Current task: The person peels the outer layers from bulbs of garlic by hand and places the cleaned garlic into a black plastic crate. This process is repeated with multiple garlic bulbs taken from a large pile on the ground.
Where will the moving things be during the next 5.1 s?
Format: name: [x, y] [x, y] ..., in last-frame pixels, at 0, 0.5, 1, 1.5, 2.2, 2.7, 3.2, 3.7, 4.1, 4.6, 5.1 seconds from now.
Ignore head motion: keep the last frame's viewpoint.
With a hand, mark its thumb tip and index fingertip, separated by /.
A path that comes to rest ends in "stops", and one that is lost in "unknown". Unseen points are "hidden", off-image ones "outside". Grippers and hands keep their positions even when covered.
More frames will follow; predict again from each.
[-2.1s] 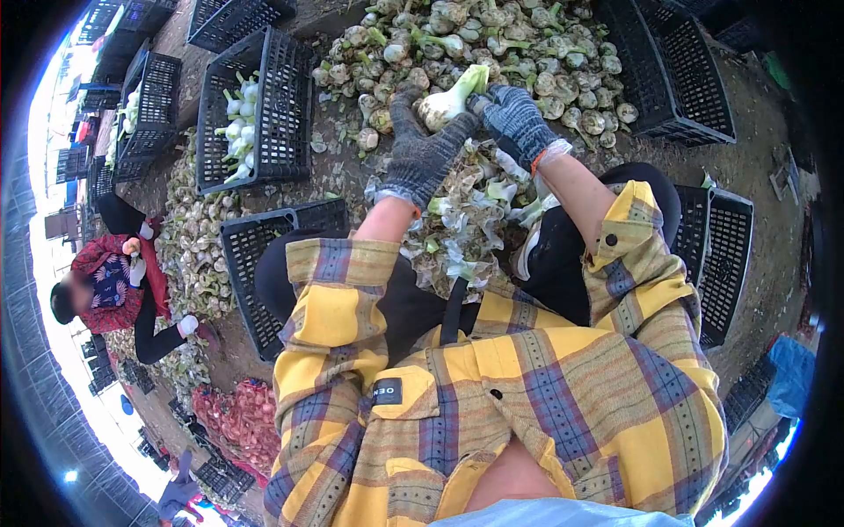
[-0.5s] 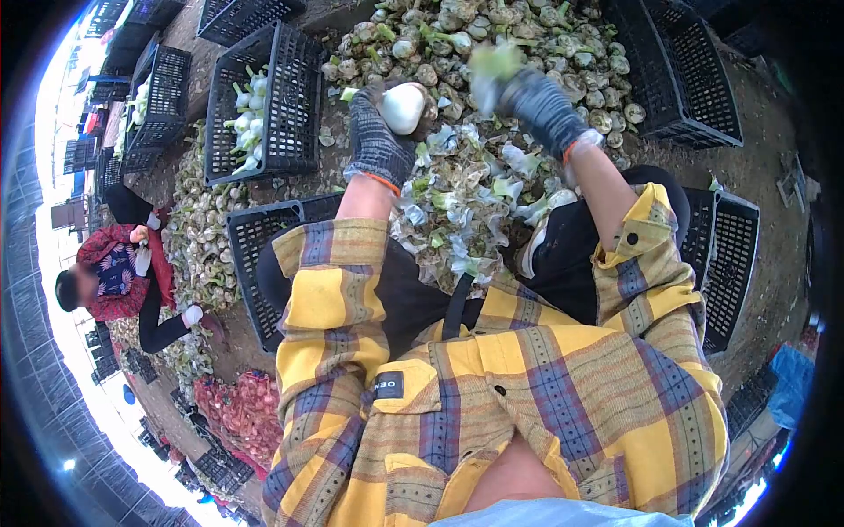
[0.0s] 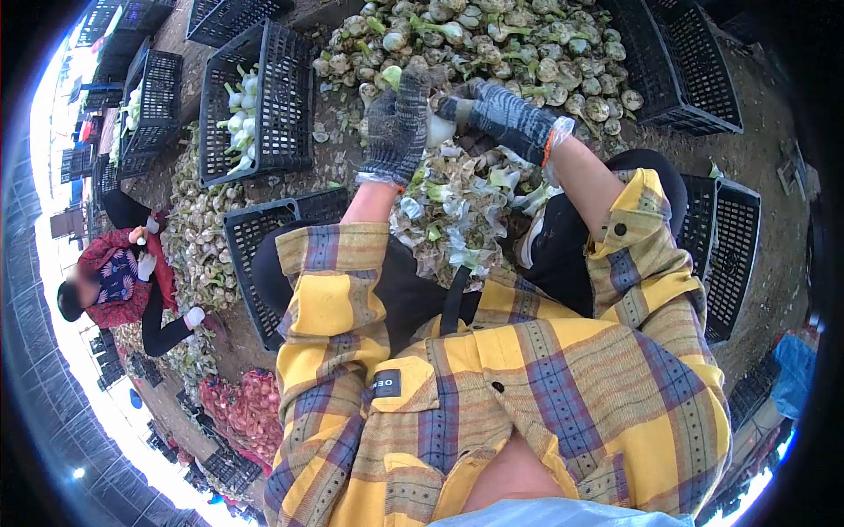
garlic bulb with green stalk: [433, 124] [435, 117] [429, 115] [420, 108] [406, 115] [231, 94] hidden hidden hidden hidden hidden
garlic bulb with green stalk: hidden hidden hidden hidden hidden hidden [548, 69] [532, 66] [418, 84] [425, 121] [429, 122]
left hand: [427, 91]/[418, 83] [426, 87]/[413, 92] [404, 79]/[415, 85] [392, 83]/[402, 82] [377, 88]/[399, 81] [221, 112]/[245, 82] [351, 79]/[382, 79] [390, 81]/[404, 83] [390, 73]/[420, 79] [383, 102]/[403, 92] [395, 105]/[409, 92]
right hand: [441, 98]/[452, 121] [466, 111]/[470, 102] [450, 97]/[448, 102] [480, 76]/[478, 72] [439, 137]/[428, 120] [467, 172]/[462, 154] [543, 80]/[563, 69] [527, 77]/[542, 54] [437, 100]/[415, 61] [439, 105]/[437, 117] [441, 108]/[444, 116]

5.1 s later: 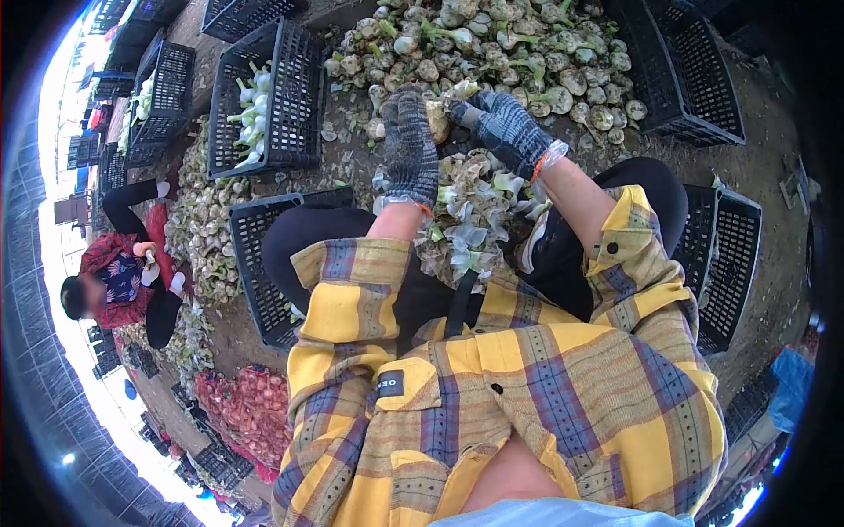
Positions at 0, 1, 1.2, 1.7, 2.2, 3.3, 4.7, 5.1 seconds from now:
garlic bulb with green stalk: [437, 121] [437, 109] [445, 117] [454, 115] [437, 118] [420, 135] [434, 137] [435, 134]
left hand: [405, 103]/[419, 92] [445, 103]/[436, 97] [433, 103]/[448, 108] [433, 102]/[446, 104] [406, 92]/[434, 102] [383, 98]/[411, 102] [418, 105]/[413, 110] [421, 105]/[417, 107]
right hand: [448, 108]/[451, 116] [475, 106]/[477, 99] [472, 103]/[473, 96] [479, 105]/[474, 102] [472, 107]/[460, 105] [446, 120]/[446, 125] [444, 129]/[450, 136] [452, 131]/[459, 129]

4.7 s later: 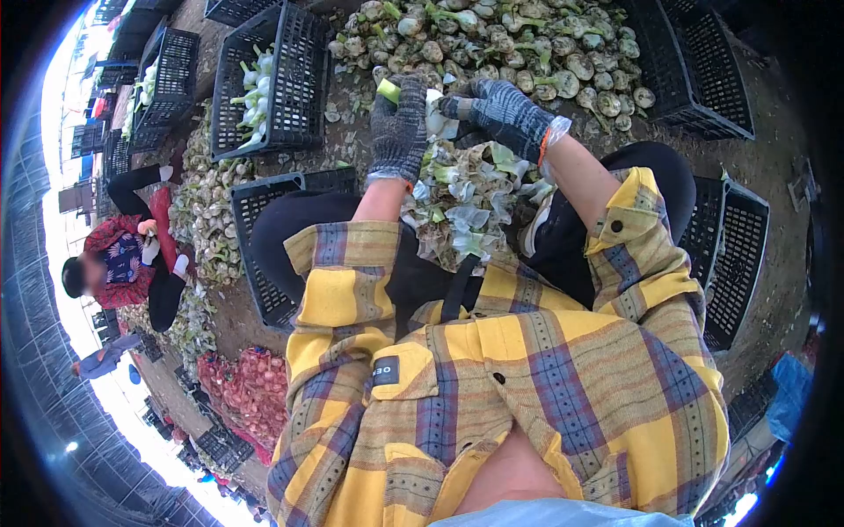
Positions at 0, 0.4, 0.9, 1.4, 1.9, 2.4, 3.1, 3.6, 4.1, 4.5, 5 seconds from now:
garlic bulb with green stalk: [433, 113] [435, 111] [429, 108] [400, 104] [414, 112] [215, 75] hidden hidden hidden hidden hidden
left hand: [416, 81]/[412, 87] [419, 80]/[416, 83] [400, 84]/[413, 81] [378, 85]/[401, 82] [391, 91]/[414, 89] [185, 107]/[226, 62] [417, 66]/[432, 70] [406, 53]/[419, 53] [409, 75]/[401, 53] [408, 75]/[399, 53] [402, 61]/[423, 71]
right hand: [442, 105]/[449, 113] [451, 107]/[459, 106] [447, 99]/[448, 94] [463, 90]/[465, 79] [440, 135]/[434, 117] [459, 135]/[463, 124] [544, 82]/[558, 76] [459, 41]/[460, 35] [428, 57]/[433, 64] [427, 68]/[435, 75] [438, 73]/[441, 69]

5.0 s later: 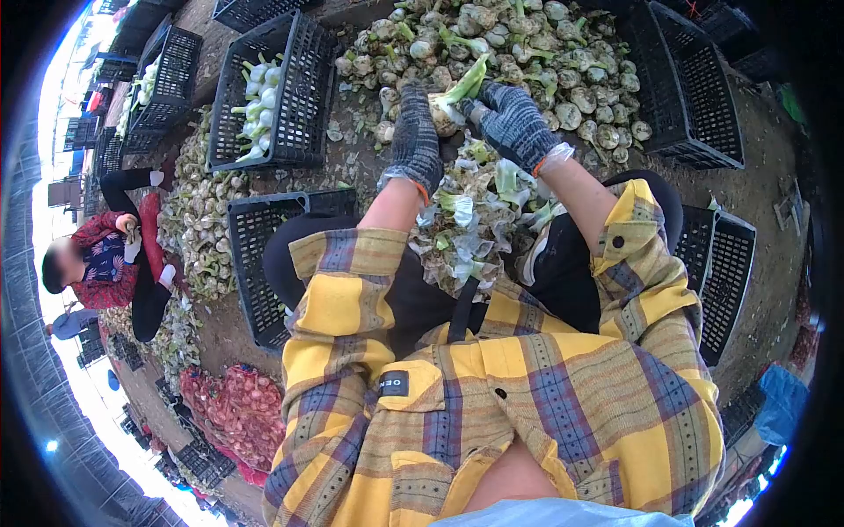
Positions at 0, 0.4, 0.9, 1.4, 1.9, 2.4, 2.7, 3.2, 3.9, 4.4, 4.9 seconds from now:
garlic bulb with long green stalk: [446, 112] [448, 109] [453, 111] [468, 109] [460, 113] [392, 109] [431, 122] [450, 130] [436, 121] [411, 115] [239, 248]
small knife: [455, 115] hidden hidden hidden hidden [472, 200] hidden hidden hidden hidden hidden
left hand: [432, 90]/[449, 102] [423, 84]/[449, 99] [454, 100]/[461, 105] [449, 92]/[467, 97] [439, 89]/[451, 95] [353, 84]/[385, 87] [400, 79]/[422, 90] [449, 98]/[443, 87] [412, 86]/[423, 89] [386, 97]/[403, 95] [225, 222]/[229, 228]
right hand: [467, 106]/[467, 101] [472, 98]/[473, 91] [480, 95]/[476, 95] [497, 83]/[484, 85] [483, 97]/[475, 92] [470, 167]/[467, 144] [462, 107]/[464, 123] [465, 121]/[463, 122] [459, 110]/[462, 114] [461, 139]/[464, 123] [494, 161]/[504, 151]

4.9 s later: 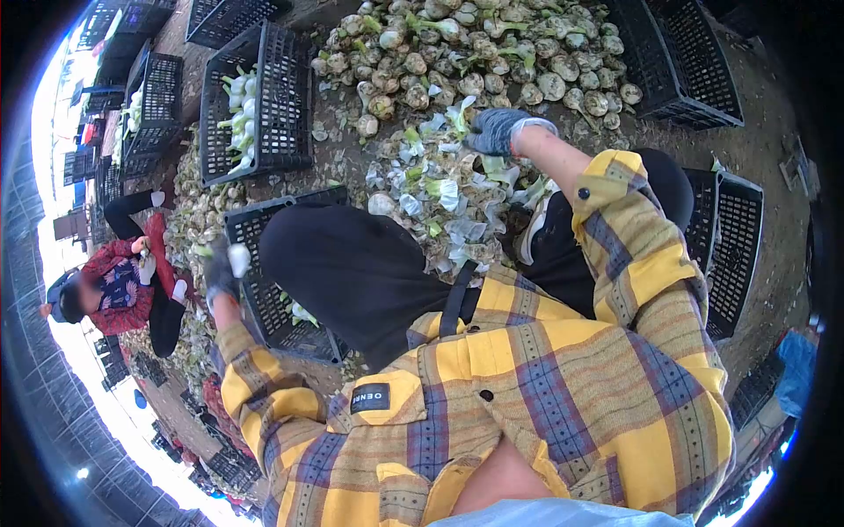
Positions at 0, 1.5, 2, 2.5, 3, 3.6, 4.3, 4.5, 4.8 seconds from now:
small knife: hidden [440, 106] [422, 93] [414, 90] [406, 88] hidden hidden hidden hidden
left hand: [219, 236]/[224, 241] [373, 76]/[376, 68] [371, 75]/[373, 67] [364, 75]/[378, 66] [368, 71]/[401, 78] [382, 63]/[401, 67] [386, 68]/[408, 73] [383, 67]/[406, 72] [376, 71]/[393, 74]
right hand: [471, 144]/[482, 132] [410, 62]/[410, 77] [404, 70]/[412, 84] [395, 67]/[405, 82] [410, 78]/[419, 82] [419, 67]/[425, 64] [433, 72]/[429, 74] [433, 54]/[422, 59] [414, 79]/[414, 75]

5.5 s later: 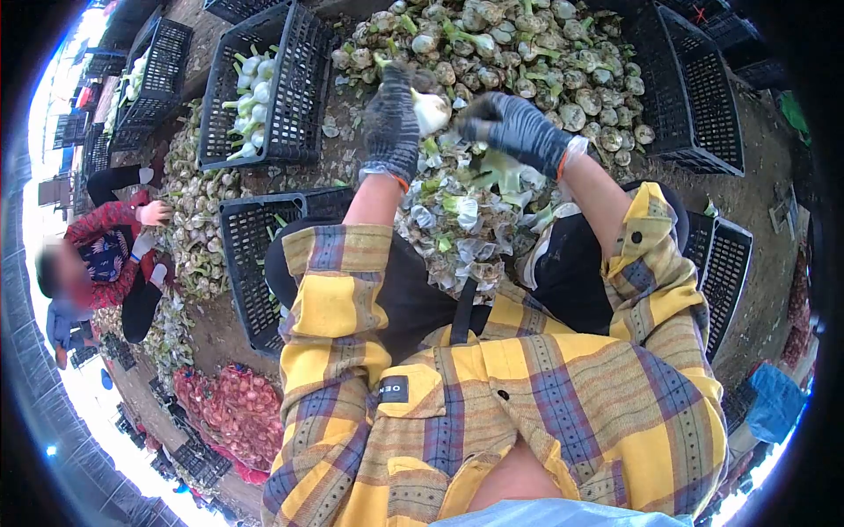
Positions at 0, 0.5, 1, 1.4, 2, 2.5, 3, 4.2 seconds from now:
garlic bulb with thin green stalk: [429, 113] [454, 129] [449, 105] [449, 110] [419, 108] [425, 119] [254, 267] hidden
left hand: [385, 68]/[416, 78] [443, 86]/[449, 95] [429, 73]/[439, 83] [430, 78]/[433, 85] [391, 77]/[407, 75] [396, 82]/[416, 80] [241, 219]/[223, 213] [423, 84]/[440, 97]
right hand: [460, 129]/[474, 128] [471, 119]/[469, 125] [489, 91]/[486, 85] [470, 102]/[463, 100] [506, 79]/[503, 68] [456, 153]/[449, 140] [508, 175]/[511, 166] [443, 98]/[449, 73]

